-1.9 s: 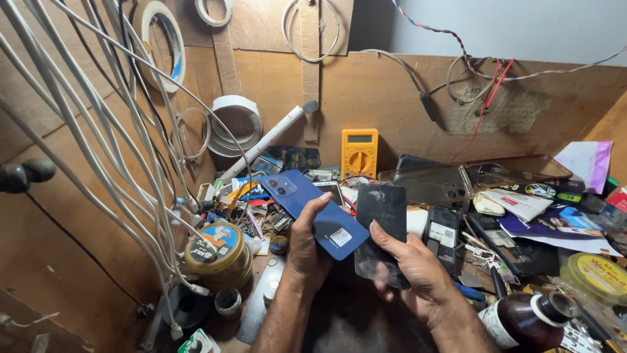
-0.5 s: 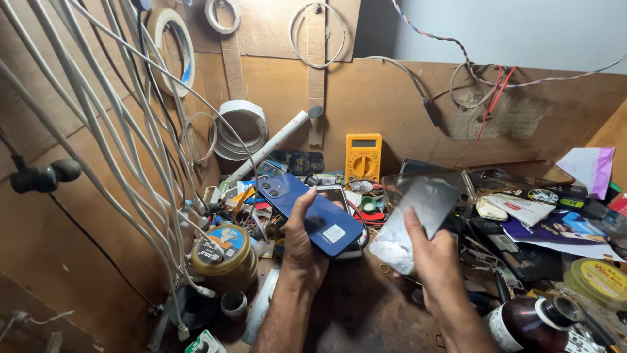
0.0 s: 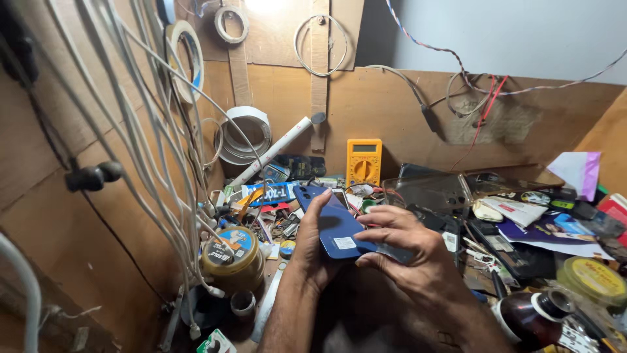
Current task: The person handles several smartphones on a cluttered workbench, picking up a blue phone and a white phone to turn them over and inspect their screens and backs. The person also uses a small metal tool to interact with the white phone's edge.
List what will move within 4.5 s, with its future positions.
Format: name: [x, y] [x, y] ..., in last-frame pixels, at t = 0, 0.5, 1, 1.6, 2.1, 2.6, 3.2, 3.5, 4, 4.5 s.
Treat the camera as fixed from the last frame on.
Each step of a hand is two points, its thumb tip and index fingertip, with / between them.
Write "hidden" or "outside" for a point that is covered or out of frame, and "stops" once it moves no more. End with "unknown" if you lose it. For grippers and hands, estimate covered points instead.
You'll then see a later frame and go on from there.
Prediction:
blue smartphone: [331, 222] [333, 223] [334, 227] [338, 228] [341, 229] [338, 230] [341, 227] [341, 228] [343, 221] [348, 227]
thin shiny prying sheet: [395, 253] [377, 272] hidden hidden hidden hidden [387, 270] [388, 271] [390, 270] [390, 266]
left hand: [324, 190]/[346, 205] [304, 190]/[346, 204] [303, 197]/[348, 209] [308, 199]/[350, 214] [311, 200]/[354, 209] [308, 197]/[351, 210] [308, 196]/[353, 207] [315, 196]/[355, 212] [304, 196]/[359, 210] [319, 200]/[366, 206]
right hand: [360, 265]/[358, 238] [360, 262]/[352, 244] [368, 266]/[352, 246] [361, 258]/[361, 250] [369, 256]/[366, 246] [367, 258]/[363, 248] [361, 275]/[358, 251] [356, 276]/[352, 254] [388, 236]/[385, 234] [355, 217]/[363, 215]

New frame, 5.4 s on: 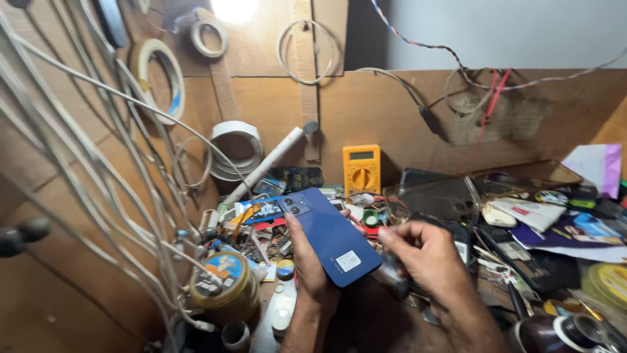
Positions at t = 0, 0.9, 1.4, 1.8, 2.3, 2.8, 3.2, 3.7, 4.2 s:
blue smartphone: [329, 236] [316, 231] [329, 240] [334, 242] [338, 246] [340, 243] [346, 242] [348, 240] [344, 236]
thin shiny prying sheet: [394, 272] [382, 262] hidden hidden hidden hidden hidden hidden hidden
left hand: [286, 217]/[345, 213] [275, 216]/[325, 212] [296, 212]/[341, 217] [306, 212]/[347, 217] [316, 213]/[362, 228] [334, 259]/[350, 234] [338, 265]/[356, 233] [343, 261]/[357, 235] [342, 266]/[353, 231]
right hand: [382, 232]/[382, 239] [354, 249]/[363, 225] [355, 282]/[348, 261] [356, 280]/[346, 263] [381, 289]/[359, 268] [388, 295]/[366, 266] [382, 304]/[374, 267] [385, 292]/[378, 264] [388, 291]/[382, 263]

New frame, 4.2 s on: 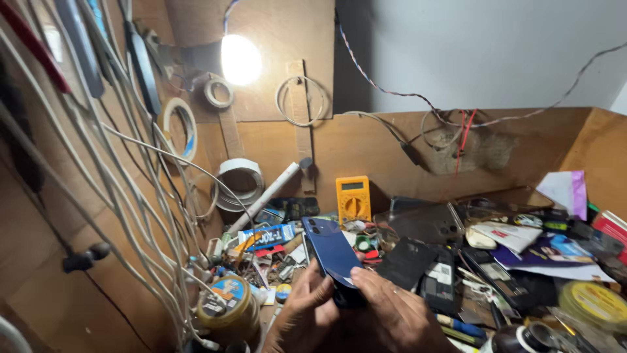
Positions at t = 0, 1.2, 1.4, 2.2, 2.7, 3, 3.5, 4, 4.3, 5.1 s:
left hand: [330, 278]/[342, 249] [342, 284]/[345, 246] [342, 278]/[346, 245] [341, 270]/[335, 233] [341, 269]/[335, 235] [340, 270]/[336, 236] [340, 270]/[337, 234] [342, 271]/[337, 236] [329, 255]/[338, 244] [332, 261]/[338, 237]
right hand: [373, 302]/[364, 276] [364, 300]/[361, 262] [363, 292]/[357, 251] [354, 281]/[347, 257] [356, 272]/[353, 256] [356, 269]/[355, 254] [358, 269]/[356, 252] [361, 267]/[359, 253] [346, 283]/[345, 261] [358, 267]/[368, 259]

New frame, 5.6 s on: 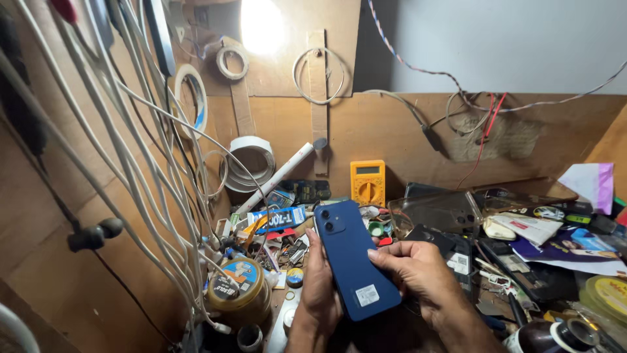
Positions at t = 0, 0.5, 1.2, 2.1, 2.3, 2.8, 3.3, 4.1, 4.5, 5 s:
blue smartphone: [355, 259] [357, 263] [355, 263] [362, 268] [363, 268] [366, 269] [364, 270] [366, 269] [365, 274] [364, 278]
left hand: [308, 229]/[358, 228] [316, 231]/[358, 235] [314, 229]/[356, 232] [328, 229]/[378, 240] [328, 231]/[378, 247] [330, 233]/[367, 238] [328, 233]/[363, 234] [327, 232]/[379, 239] [316, 225]/[375, 235] [318, 225]/[369, 231]
right hand: [372, 253]/[373, 258] [370, 248]/[372, 252] [367, 251]/[368, 248] [381, 234]/[382, 234] [380, 236]/[380, 232] [373, 231]/[381, 231] [374, 229]/[377, 228] [377, 233]/[379, 232] [378, 236]/[380, 234] [374, 238]/[373, 233]

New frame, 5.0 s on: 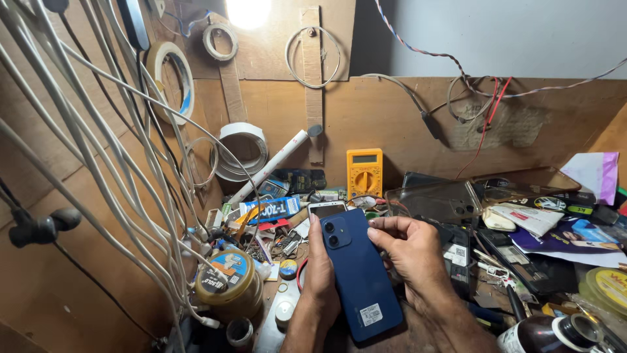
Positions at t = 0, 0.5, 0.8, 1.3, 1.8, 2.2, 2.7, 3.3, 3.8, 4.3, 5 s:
blue smartphone: [360, 274] [360, 278] [360, 276] [351, 267] [349, 266] [341, 261] [335, 260] [353, 264] [359, 258] [361, 262] [365, 263]
left hand: [312, 218]/[365, 225] [311, 222]/[371, 232] [309, 222]/[370, 232] [294, 217]/[352, 225] [297, 216]/[350, 224] [288, 217]/[342, 218] [282, 216]/[337, 217] [308, 214]/[347, 220] [377, 230]/[321, 200] [369, 232]/[323, 205] [370, 237]/[327, 208]
right hand: [370, 232]/[369, 227] [373, 233]/[368, 228] [378, 239]/[369, 233] [382, 245]/[371, 241] [374, 248]/[367, 249] [372, 253]/[370, 259] [363, 257]/[365, 257] [370, 263]/[370, 261] [374, 257]/[381, 260] [377, 253]/[377, 249] [382, 257]/[375, 241]

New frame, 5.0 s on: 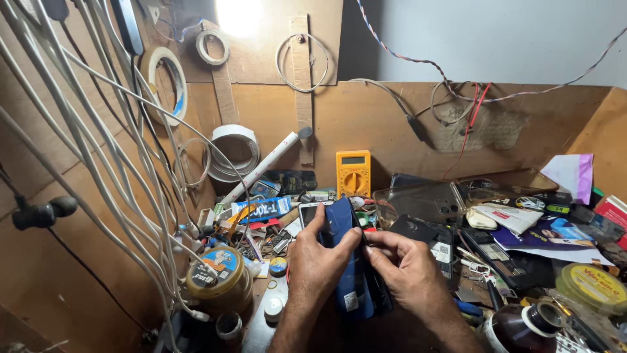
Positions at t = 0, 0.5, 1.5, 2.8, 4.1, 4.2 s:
left hand: [356, 232]/[316, 206] [358, 232]/[316, 205] [374, 235]/[306, 208] [372, 242]/[307, 211] [373, 241]/[303, 211] [368, 237]/[304, 212]
right hand: [369, 252]/[362, 238] [367, 251]/[358, 238] [367, 226]/[364, 222] [363, 229]/[361, 228] [354, 232]/[360, 225] [354, 230]/[360, 223]

